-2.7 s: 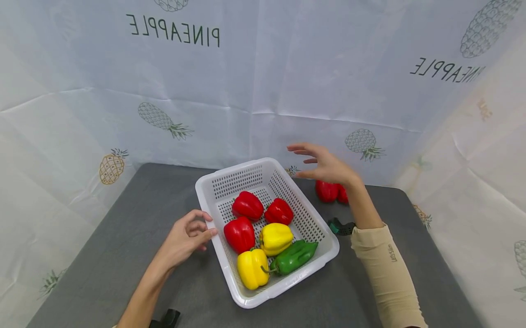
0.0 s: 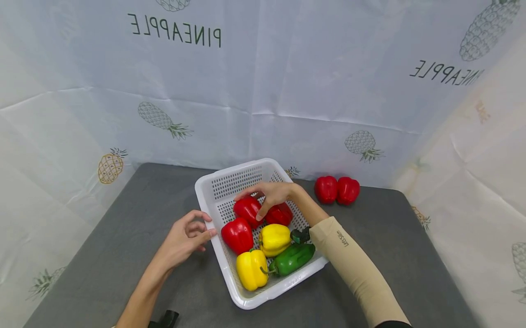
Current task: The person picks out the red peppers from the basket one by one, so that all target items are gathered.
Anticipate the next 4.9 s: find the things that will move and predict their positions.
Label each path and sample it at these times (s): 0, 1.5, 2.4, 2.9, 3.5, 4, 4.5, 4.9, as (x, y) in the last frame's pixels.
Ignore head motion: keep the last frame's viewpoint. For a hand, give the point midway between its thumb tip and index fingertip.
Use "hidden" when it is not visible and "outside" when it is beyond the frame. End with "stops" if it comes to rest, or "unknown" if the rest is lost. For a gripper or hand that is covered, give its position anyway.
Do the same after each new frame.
red bell pepper: (248, 210) (252, 200) (273, 181) (294, 178) (332, 180) (356, 180) (370, 183) (377, 187)
right hand: (244, 211) (250, 200) (274, 181) (295, 177) (338, 176) (363, 179) (377, 181) (382, 186)

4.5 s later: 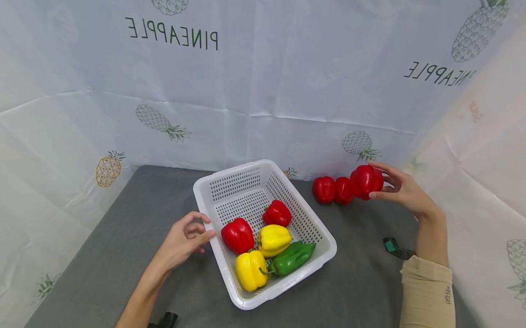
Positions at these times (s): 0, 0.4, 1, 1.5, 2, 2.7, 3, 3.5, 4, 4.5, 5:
red bell pepper: (367, 182) (373, 187) (372, 193) (368, 198) (367, 196) stops
right hand: (374, 181) (379, 185) (378, 190) (373, 194) (369, 193) (369, 192) (371, 189) (370, 185) (358, 176) (337, 169) (310, 168)

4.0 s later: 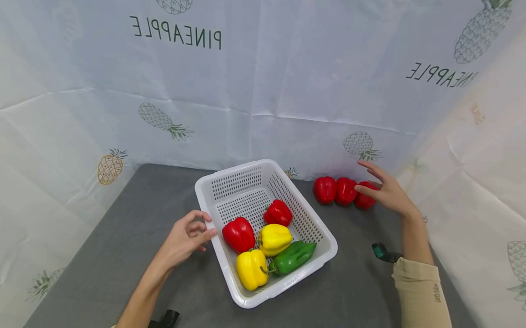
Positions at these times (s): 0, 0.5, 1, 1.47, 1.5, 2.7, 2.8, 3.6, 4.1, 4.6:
small red bell pepper: (278, 213) (278, 213) (278, 213) (278, 213) (278, 213) (275, 214) (273, 214) (268, 213) stops
right hand: (360, 176) (339, 170) (312, 168) (283, 177) (281, 178) (262, 199) (261, 200) (258, 208) (258, 216) (260, 212)

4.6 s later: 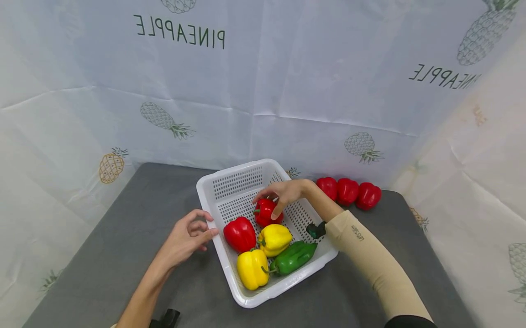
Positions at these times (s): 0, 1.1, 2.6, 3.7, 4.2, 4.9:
small red bell pepper: (269, 211) (301, 182) (340, 207) (337, 216) stops
right hand: (261, 212) (300, 179) (343, 205) (338, 212) stops

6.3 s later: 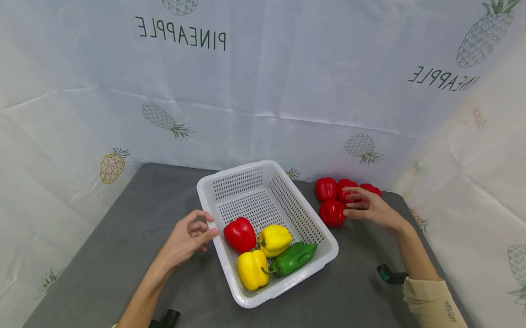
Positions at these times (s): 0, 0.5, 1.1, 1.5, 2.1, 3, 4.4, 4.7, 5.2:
red bell pepper: (240, 234) (240, 234) (240, 234) (240, 234) (240, 234) (240, 234) (240, 235) (242, 232) (250, 219)
right hand: (347, 204) (339, 193) (318, 181) (291, 184) (258, 198) (233, 227) (235, 234) (237, 230) (247, 216)

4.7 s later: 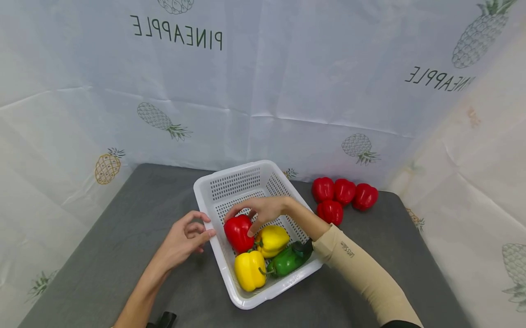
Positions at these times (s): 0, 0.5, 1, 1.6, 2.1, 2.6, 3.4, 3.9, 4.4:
red bell pepper: (239, 232) (248, 219) (260, 208) (288, 199) (317, 197) (341, 198) (359, 203) (361, 211) (359, 218)
white plastic basket: (262, 230) (262, 230) (262, 230) (262, 230) (263, 229) (263, 228) (256, 223) (250, 218) (248, 217)
left hand: (210, 229) (210, 229) (209, 229) (210, 229) (210, 226) (211, 222) (208, 205) (208, 197) (207, 193)
right hand: (234, 231) (245, 216) (261, 205) (291, 196) (322, 193) (347, 195) (366, 199) (367, 208) (362, 215)

